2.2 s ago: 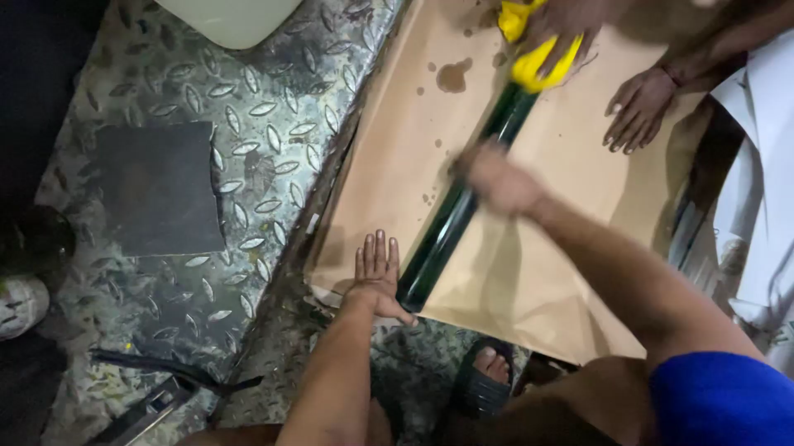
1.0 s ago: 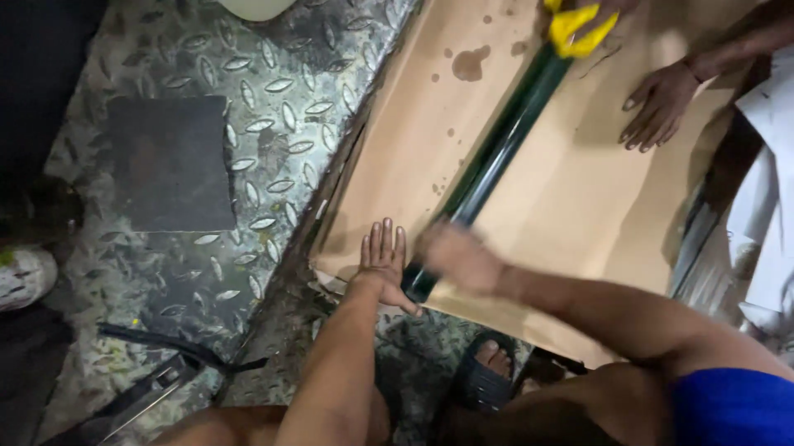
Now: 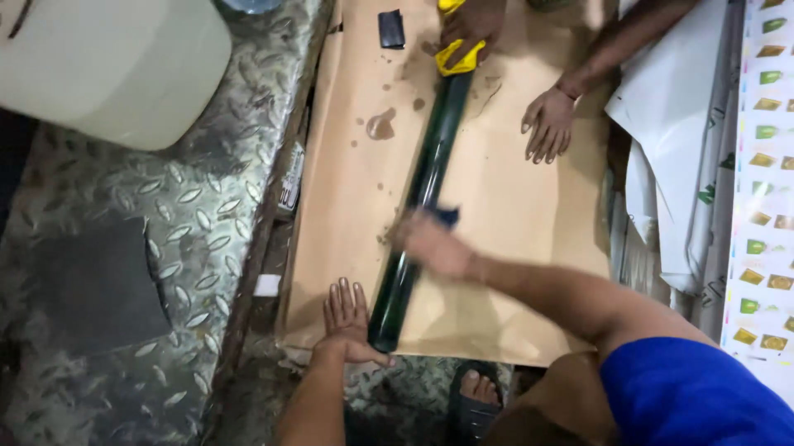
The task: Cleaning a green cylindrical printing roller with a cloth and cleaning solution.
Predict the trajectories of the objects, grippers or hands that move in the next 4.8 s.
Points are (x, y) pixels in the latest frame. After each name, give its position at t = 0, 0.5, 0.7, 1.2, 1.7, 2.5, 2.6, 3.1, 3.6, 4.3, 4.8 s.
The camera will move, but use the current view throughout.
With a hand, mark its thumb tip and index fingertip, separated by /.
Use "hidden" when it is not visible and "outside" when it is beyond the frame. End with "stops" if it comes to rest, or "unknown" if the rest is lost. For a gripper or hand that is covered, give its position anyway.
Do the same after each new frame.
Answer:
green cylindrical printing roller: (435, 146) (435, 146) (435, 146) (435, 146) (435, 146) (436, 157) (434, 154) (439, 149) (451, 154) (447, 150) (443, 158)
dark scrubbing cloth: (428, 224) (420, 216) (398, 267) (404, 258) (406, 262) (405, 243) (403, 240) (438, 184) (428, 213) (378, 321) (401, 276)
left hand: (388, 363)/(355, 287) (388, 363)/(351, 287) (385, 364)/(353, 289) (391, 367)/(358, 289) (390, 349)/(355, 288) (389, 331)/(363, 306) (385, 329)/(359, 303) (393, 350)/(365, 324) (389, 368)/(369, 337) (386, 367)/(369, 333) (382, 370)/(356, 323)
right hand: (410, 248)/(384, 242) (400, 244)/(385, 234) (412, 289)/(376, 289) (411, 280)/(382, 277) (405, 303)/(382, 286) (400, 264)/(383, 246) (398, 264)/(380, 244) (420, 197)/(411, 181) (411, 234)/(405, 211) (387, 336)/(386, 328) (404, 295)/(383, 286)

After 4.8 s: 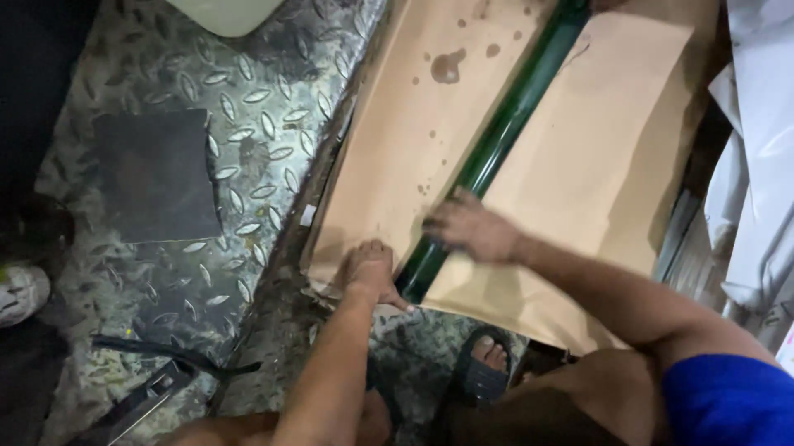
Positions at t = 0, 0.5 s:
dark scrubbing cloth: (447, 221) (473, 187)
left hand: (408, 310)/(387, 262) (413, 314)/(393, 225)
right hand: (447, 241)/(426, 227) (467, 202)/(451, 181)

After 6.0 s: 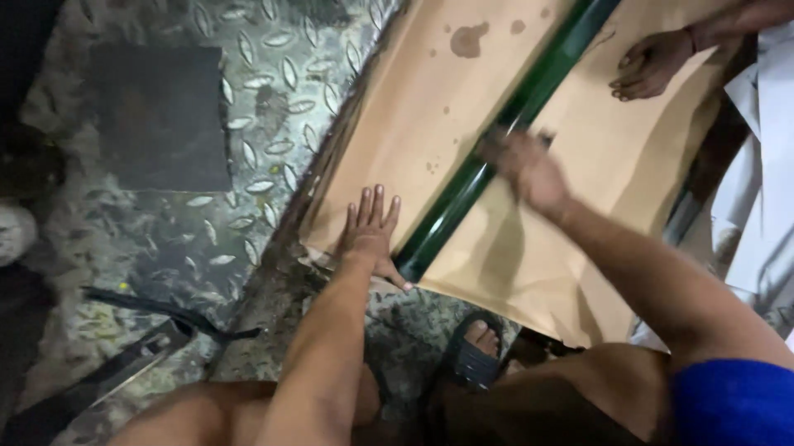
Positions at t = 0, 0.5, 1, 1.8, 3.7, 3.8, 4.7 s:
dark scrubbing cloth: (511, 145) (542, 113) (566, 64) (555, 89) (567, 54) (574, 37) (510, 139)
right hand: (519, 145)/(500, 136) (537, 132)/(518, 107) (556, 84)/(546, 45) (537, 110)/(536, 71) (570, 74)/(565, 47) (569, 60)/(554, 29) (498, 169)/(467, 145)

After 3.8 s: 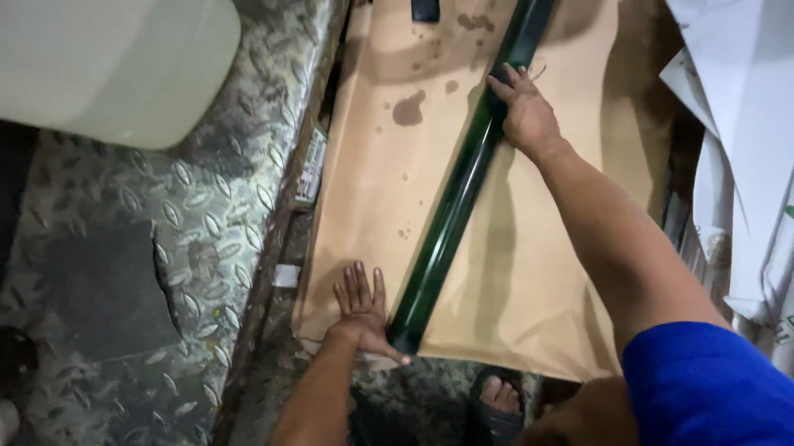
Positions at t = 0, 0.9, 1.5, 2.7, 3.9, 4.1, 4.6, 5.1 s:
dark scrubbing cloth: (506, 82) (462, 199) (461, 217) (416, 275) (434, 255) stops
right hand: (508, 102)/(485, 79) (458, 230)/(425, 211) (451, 248)/(428, 235) (431, 304)/(400, 294) (438, 280)/(413, 269) stops

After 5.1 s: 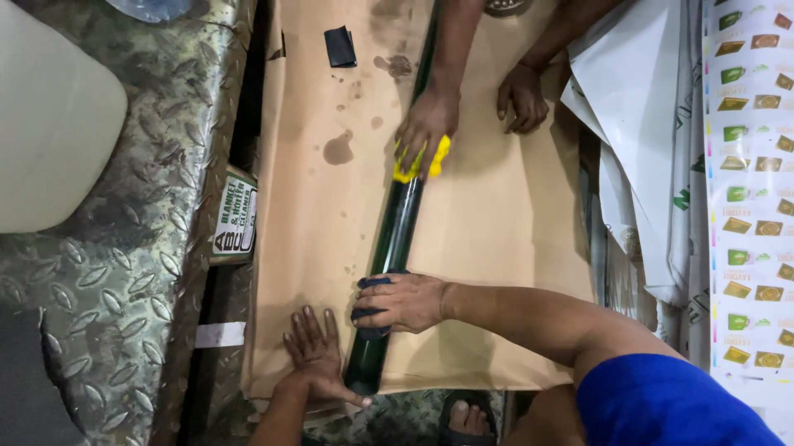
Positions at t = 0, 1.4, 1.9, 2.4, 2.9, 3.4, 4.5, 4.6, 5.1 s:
left hand: (364, 402)/(325, 315) (360, 399)/(322, 314) (359, 398)/(322, 313) (359, 398)/(322, 314) (347, 381)/(322, 315) (350, 382)/(324, 317) (355, 398)/(321, 315) stops

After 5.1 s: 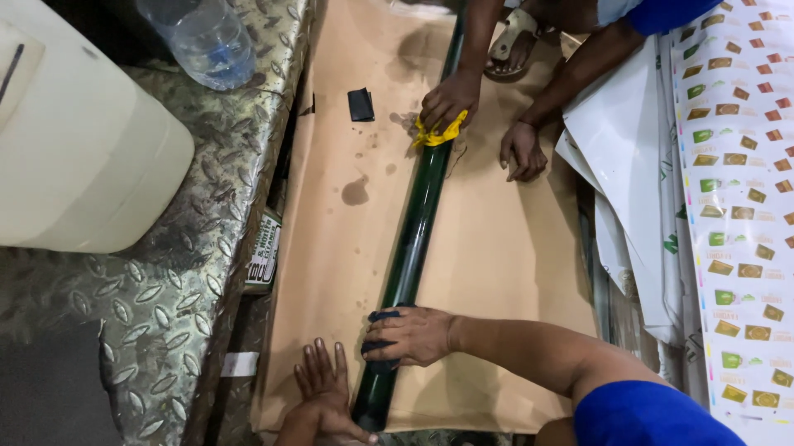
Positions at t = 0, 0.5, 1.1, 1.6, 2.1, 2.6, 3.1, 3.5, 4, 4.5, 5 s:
dark scrubbing cloth: (383, 337) (386, 335) (386, 337) (387, 338) (399, 323) (403, 323) (407, 311) (412, 302) (411, 313) (412, 321) (410, 324)
left hand: (367, 432)/(335, 348) (374, 437)/(338, 346) (375, 437)/(337, 346) (375, 436)/(340, 345) (370, 415)/(338, 345) (357, 361)/(356, 336) (367, 359)/(366, 327) (371, 355)/(369, 324) (366, 357)/(362, 324) (364, 382)/(360, 336) (363, 375)/(358, 334)
right hand: (391, 368)/(365, 355) (395, 366)/(369, 353) (394, 365)/(368, 353) (397, 363)/(371, 351) (409, 351)/(380, 336) (403, 347)/(383, 342) (409, 330)/(389, 326) (417, 314)/(393, 310) (422, 341)/(396, 317) (424, 332)/(398, 323) (422, 334)/(393, 327)

